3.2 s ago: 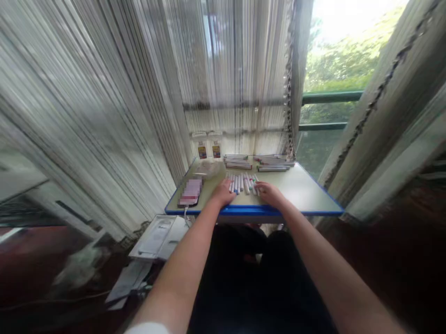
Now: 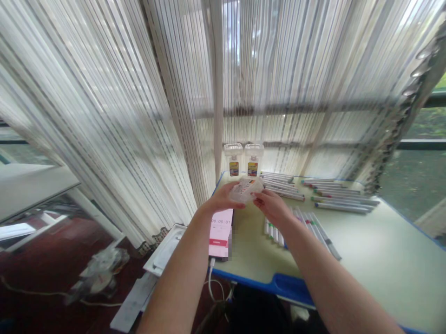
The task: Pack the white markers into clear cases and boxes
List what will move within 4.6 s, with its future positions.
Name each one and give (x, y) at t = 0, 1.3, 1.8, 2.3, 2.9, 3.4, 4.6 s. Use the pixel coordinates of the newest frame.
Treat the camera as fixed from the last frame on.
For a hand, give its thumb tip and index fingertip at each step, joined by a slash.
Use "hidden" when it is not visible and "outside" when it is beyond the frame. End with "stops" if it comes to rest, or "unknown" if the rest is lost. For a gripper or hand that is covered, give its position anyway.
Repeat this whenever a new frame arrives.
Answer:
clear hinged plastic case: (245, 191) (343, 225) (318, 198) (293, 191) (294, 193) (296, 196) (299, 200)
left hand: (245, 208)/(242, 183) (287, 177)/(315, 186) (262, 172)/(288, 176) (250, 174)/(273, 177) (247, 175)/(273, 177) (248, 175)/(274, 175) (273, 174)/(284, 179)
right hand: (253, 192)/(253, 191) (434, 269)/(427, 267) (397, 235)/(383, 231) (342, 207)/(346, 214) (362, 216)/(351, 215) (358, 218)/(361, 220) (349, 228)/(331, 210)

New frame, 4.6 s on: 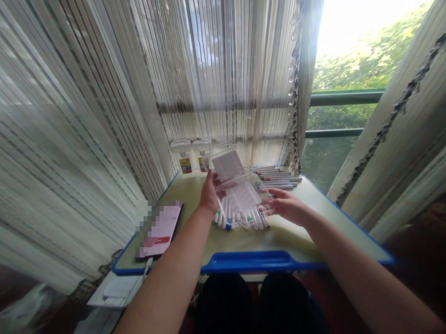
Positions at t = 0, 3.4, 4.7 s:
clear hinged plastic case: (237, 188) hidden (251, 207)
white marker with black band: (263, 218) hidden (268, 169)

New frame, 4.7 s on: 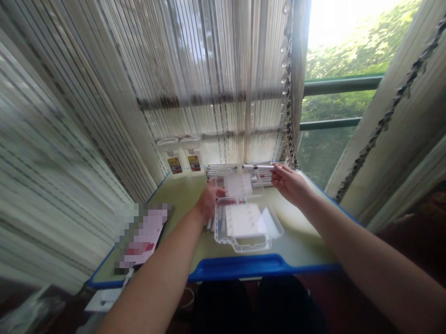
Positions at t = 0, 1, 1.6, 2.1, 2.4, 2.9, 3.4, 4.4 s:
clear hinged plastic case: (242, 209) (257, 218) (250, 225) (251, 223) (251, 223) (250, 222) (228, 201) (234, 208)
white marker with black band: (259, 167) (254, 176) (248, 181) (247, 179) (248, 180) (246, 180) (219, 163) (226, 172)
left hand: (226, 194)/(227, 181) (236, 205)/(242, 185) (238, 184)/(243, 190) (233, 178)/(241, 191) (233, 179)/(240, 191) (233, 180)/(238, 188) (207, 171)/(213, 177) (213, 175)/(219, 183)
right hand: (274, 166)/(275, 168) (263, 172)/(272, 178) (259, 177)/(260, 179) (259, 178)/(259, 179) (261, 177)/(258, 176) (260, 178)/(256, 172) unknown

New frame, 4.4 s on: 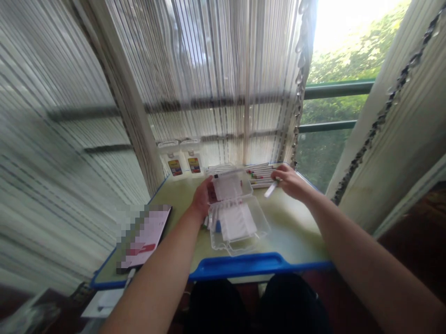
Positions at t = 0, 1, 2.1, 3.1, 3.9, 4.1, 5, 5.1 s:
clear hinged plastic case: (233, 209) (245, 218) (246, 219) (244, 218) (243, 214) (242, 213) (248, 225) (249, 225)
white marker with black band: (226, 173) (240, 179) (242, 179) (240, 180) (237, 178) (236, 177) (245, 183) (246, 183)
white marker with green band: (272, 186) (254, 181) (275, 186) (251, 180) (251, 190) (258, 187) (248, 190) (248, 190)
left hand: (213, 176)/(219, 184) (227, 177)/(233, 185) (229, 178)/(234, 187) (231, 178)/(236, 188) (225, 177)/(230, 184) (223, 176)/(229, 181) (234, 180)/(241, 189) (234, 180)/(242, 190)
right hand: (277, 183)/(272, 184) (258, 187)/(254, 183) (267, 173)/(270, 174) (256, 185)/(250, 182) (251, 193)/(246, 190) (253, 191)/(257, 194) (247, 193)/(241, 191) (246, 192)/(241, 190)

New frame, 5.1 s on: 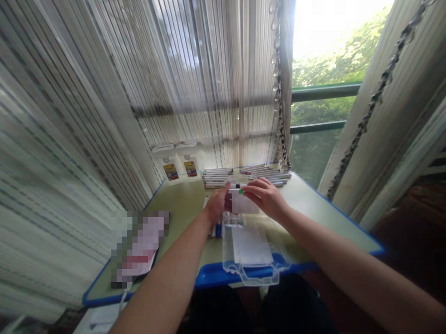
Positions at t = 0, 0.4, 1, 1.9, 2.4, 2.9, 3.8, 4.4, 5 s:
clear hinged plastic case: (249, 228) (248, 224) (245, 222) (248, 223) (254, 229) (282, 251) (270, 233) stops
white marker with black band: (244, 186) (243, 181) (241, 180) (242, 181) (246, 185) (273, 206) (261, 199) stops
white marker with green band: (247, 192) (245, 186) (242, 185) (243, 186) (247, 190) (274, 212) (262, 203) stops
left hand: (232, 183)/(240, 192) (231, 187)/(234, 189) (230, 185)/(232, 188) (231, 187)/(232, 189) (236, 191)/(236, 195) (254, 213)/(254, 209) (238, 204)/(236, 199) (234, 200)/(234, 199) (237, 202)/(232, 200)
right hand: (245, 195)/(239, 192) (255, 180)/(253, 173) (253, 183)/(252, 178) (256, 182)/(254, 177) (261, 187)/(263, 188) (285, 209)/(289, 215) (257, 198)/(252, 199) (256, 195)/(250, 194) (254, 196)/(249, 195)

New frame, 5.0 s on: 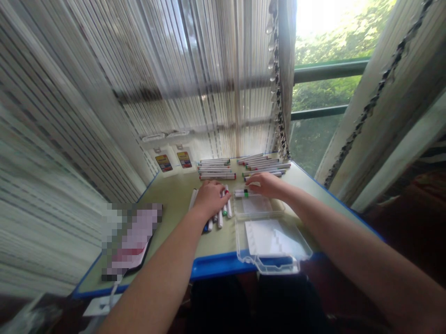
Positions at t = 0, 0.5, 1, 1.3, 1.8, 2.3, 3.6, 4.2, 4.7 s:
white marker with red band: (229, 204) (229, 204) (229, 204) (229, 204) (225, 210) (227, 194) (260, 199) (260, 202) (261, 203)
left hand: (231, 194)/(226, 192) (230, 196)/(228, 190) (231, 198)/(228, 188) (231, 199)/(227, 189) (231, 196)/(228, 191) (217, 170)/(213, 177) (242, 198)/(242, 194) (242, 199)/(243, 200) (238, 197)/(241, 196)
right hand: (250, 188)/(245, 187) (251, 186)/(245, 188) (248, 187)/(244, 190) (246, 187)/(244, 191) (244, 184)/(246, 190) (242, 186)/(243, 190) (270, 197)/(264, 195) stops

